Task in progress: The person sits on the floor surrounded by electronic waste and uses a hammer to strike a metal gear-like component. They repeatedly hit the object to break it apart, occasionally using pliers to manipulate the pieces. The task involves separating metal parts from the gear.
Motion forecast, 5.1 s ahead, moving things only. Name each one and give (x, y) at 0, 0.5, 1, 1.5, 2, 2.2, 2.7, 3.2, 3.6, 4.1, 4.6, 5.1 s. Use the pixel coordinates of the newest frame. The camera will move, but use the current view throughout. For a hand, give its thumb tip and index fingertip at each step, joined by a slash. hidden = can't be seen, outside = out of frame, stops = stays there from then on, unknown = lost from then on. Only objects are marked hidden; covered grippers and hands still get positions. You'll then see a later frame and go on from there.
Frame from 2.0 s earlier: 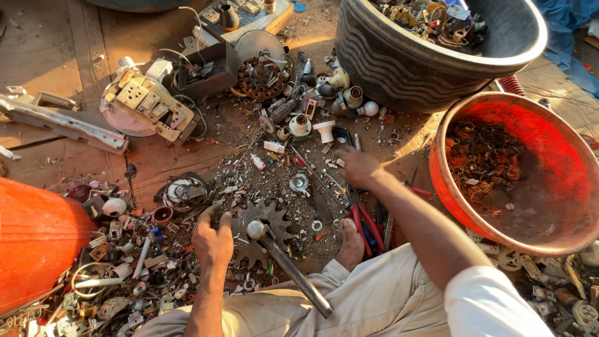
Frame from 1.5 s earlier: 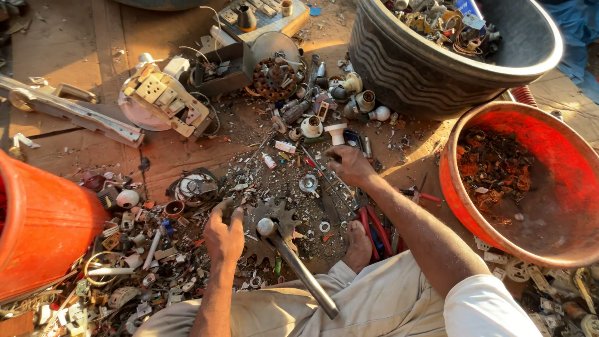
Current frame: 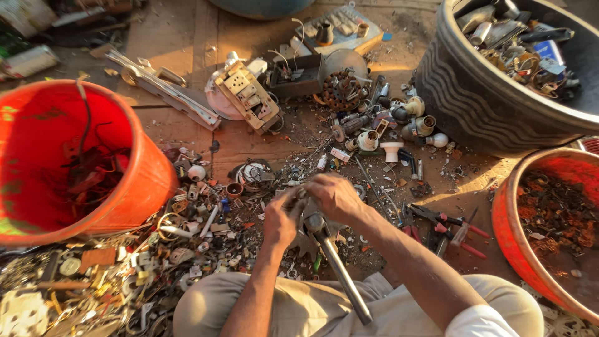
steel ball-peen hammer: (334, 260) (337, 257) (340, 251) (338, 249) (340, 248) (337, 246) (333, 244) (332, 246) (333, 245) (347, 244) (341, 244) (338, 246)
small dark metal electrical component: (303, 192) (294, 213) (297, 215) (296, 211) (298, 214) (296, 212) (295, 213) (293, 214) (293, 215) (283, 221) (295, 213) (294, 214)
left hand: (302, 200)/(299, 188) (291, 222)/(295, 209) (298, 224)/(296, 215) (293, 226)/(301, 209) (300, 224)/(300, 214) (298, 224)/(299, 215) (298, 224)/(297, 216) (299, 229)/(294, 213) (295, 225)/(291, 216) (280, 221)/(276, 207) (292, 216)/(293, 215) (291, 217)/(292, 217)
right hand: (310, 192)/(310, 189) (331, 261)/(336, 266) (332, 258)/(341, 267) (331, 253)/(339, 265) (333, 255)/(340, 264) (328, 254)/(339, 264) (329, 251)/(336, 257) (328, 257)/(338, 261) (329, 258)/(335, 259) (342, 246)/(341, 260) (333, 251)/(338, 260) (330, 258)/(337, 257)

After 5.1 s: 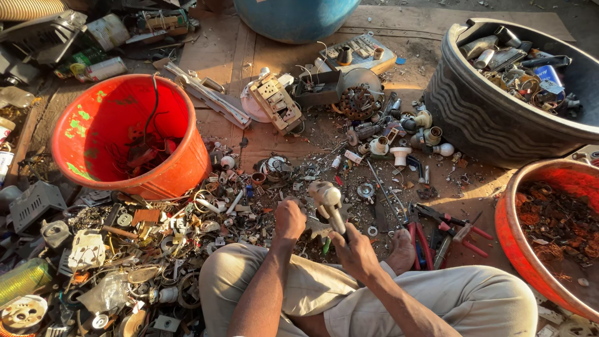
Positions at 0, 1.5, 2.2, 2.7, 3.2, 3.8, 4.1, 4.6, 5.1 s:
steel ball-peen hammer: (339, 226) (343, 224) (333, 222) (350, 219) (336, 221) (341, 221) (343, 226) (338, 227) (347, 228)
small dark metal electrical component: (303, 205) (291, 198) (287, 195) (286, 196) (298, 200) (300, 198) (304, 201) (304, 203) (281, 201)
left hand: (301, 208)/(301, 208) (293, 203)/(296, 199) (286, 195)/(291, 200) (286, 193)/(293, 203) (290, 197)/(294, 203) (299, 200)/(301, 198) (302, 204)/(304, 202) (300, 204)/(303, 203) (286, 208)/(282, 204)
right hand: (332, 236)/(338, 239) (334, 235)/(340, 236) (330, 233)/(340, 236) (338, 233)/(346, 230) (333, 230)/(339, 234) (337, 226)/(341, 239) (338, 228)/(344, 246) (332, 230)/(340, 246) (340, 225)/(345, 241)

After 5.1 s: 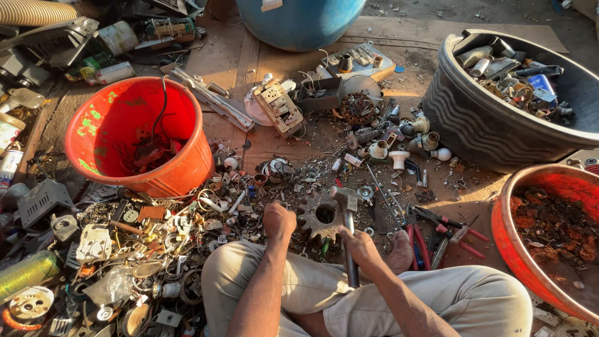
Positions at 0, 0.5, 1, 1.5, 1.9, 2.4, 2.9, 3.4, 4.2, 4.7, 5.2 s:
small dark metal electrical component: (283, 204) (308, 202) (304, 201) (308, 204) (277, 187) (282, 182) (338, 215) (429, 219) hidden hidden hidden
small brass socket fitting: hidden hidden hidden hidden hidden hidden hidden hidden hidden (365, 167) (346, 214)
left hand: (288, 211)/(284, 207) (305, 211)/(309, 207) (302, 205)/(305, 202) (310, 214)/(310, 210) (281, 186)/(283, 187) (282, 180)/(285, 179) (334, 209)/(338, 206) (297, 201)/(304, 206) (305, 197)/(295, 186) (310, 193)/(303, 188) (334, 209)/(342, 205)
right hand: (341, 228)/(346, 244) (335, 235)/(346, 242) (343, 227)/(354, 221) (316, 186)/(317, 183) (309, 185)/(308, 185) (309, 171)/(312, 169) (343, 210)/(336, 207) (451, 206)/(444, 206) (374, 190)/(375, 184) (362, 166)/(364, 169) (352, 229)/(347, 214)

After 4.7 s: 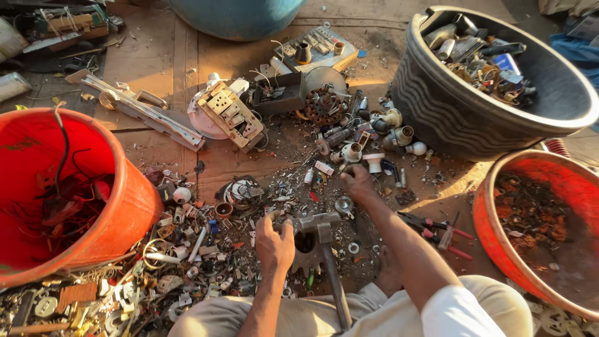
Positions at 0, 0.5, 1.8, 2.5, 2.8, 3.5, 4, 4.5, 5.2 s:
steel ball-peen hammer: (330, 264) (330, 264) (330, 264) (333, 258) (338, 265) (342, 271) (339, 276) (342, 263) (344, 266)
small brass socket fitting: (344, 175) (334, 250) (316, 268) (285, 248) (287, 247) (284, 242) (286, 246) (283, 244) (282, 245)
left hand: (288, 221)/(278, 215) (320, 247)/(328, 239) (302, 269)/(298, 264) (289, 254)/(285, 256) (289, 253)/(286, 254) (288, 252)/(284, 253) (289, 254)/(284, 255) (280, 245)/(280, 246) (281, 247)/(280, 248)
right hand: (341, 175)/(342, 176) (345, 269)/(336, 248) (331, 257)/(329, 254) (329, 263)/(330, 267) (341, 289)/(347, 262) (345, 293)/(351, 265) (342, 297)/(348, 270) (342, 286)/(345, 267) (341, 284)/(341, 271)

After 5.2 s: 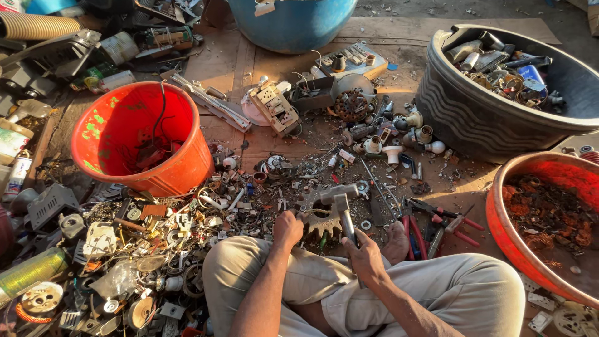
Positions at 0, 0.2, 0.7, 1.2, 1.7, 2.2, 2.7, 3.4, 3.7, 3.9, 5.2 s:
steel ball-peen hammer: (348, 227) (341, 225) (340, 226) (341, 229) (343, 222) (356, 220) stops
small brass socket fitting: (300, 215) (302, 216) (304, 216) (305, 215) (303, 216) (306, 215) (321, 230) (325, 225) (320, 219) (306, 222) (305, 213)
green-handled screwdriver: (323, 241) (323, 241) (323, 241) (323, 241) (323, 241) (323, 241) hidden hidden hidden hidden (358, 208)
left hand: (299, 216)/(299, 218) (302, 218)/(300, 221) (303, 220)/(300, 223) (303, 221)/(300, 223) (302, 217)/(300, 219) (305, 214)/(306, 214) (318, 228)/(322, 226) (321, 227)/(321, 221) (308, 215)/(310, 218) (300, 213)/(304, 215) (310, 210)/(312, 203)
right hand: (343, 240)/(346, 233) (341, 243)/(349, 225) (341, 246)/(347, 222) (340, 247)/(345, 222) (343, 238)/(351, 218) (350, 231)/(358, 225) (329, 232)/(328, 221) (331, 222)/(330, 222) (334, 232)/(330, 229) (325, 252)/(324, 251) (358, 220)/(360, 214)

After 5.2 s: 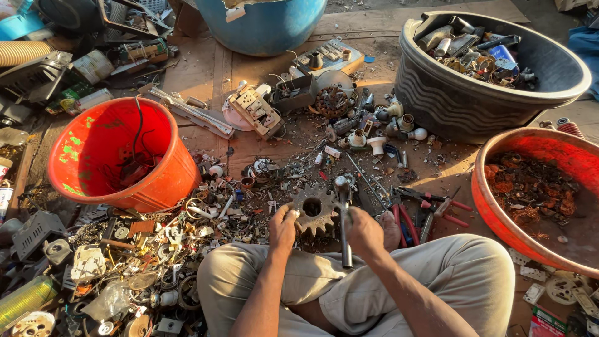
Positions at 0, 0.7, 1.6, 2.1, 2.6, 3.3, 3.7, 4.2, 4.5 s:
steel ball-peen hammer: (344, 219) (344, 217) (322, 228) (323, 235) (328, 228) (339, 226) (335, 242) (339, 239) (339, 239)
small brass socket fitting: (293, 214) (295, 215) (291, 211) (288, 212) (287, 209) (293, 216) (295, 215) (309, 237) (308, 243)
green-handled screwdriver: (344, 204) hidden (354, 220) stops
left hand: (297, 211)/(300, 203) (291, 217)/(290, 212) (291, 216)/(290, 206) (289, 209)/(293, 211) (288, 212)/(290, 215) (289, 216)/(294, 214) (293, 219)/(297, 215) (307, 230)/(307, 230) (307, 232)/(309, 231)
right hand: (346, 216)/(348, 209) (338, 226)/(351, 214) (321, 241)/(332, 242) (323, 245)/(335, 242) (328, 243)/(340, 240) (333, 232)/(339, 239) (328, 243)/(337, 233) (313, 240)/(308, 238) (318, 243)/(311, 245)

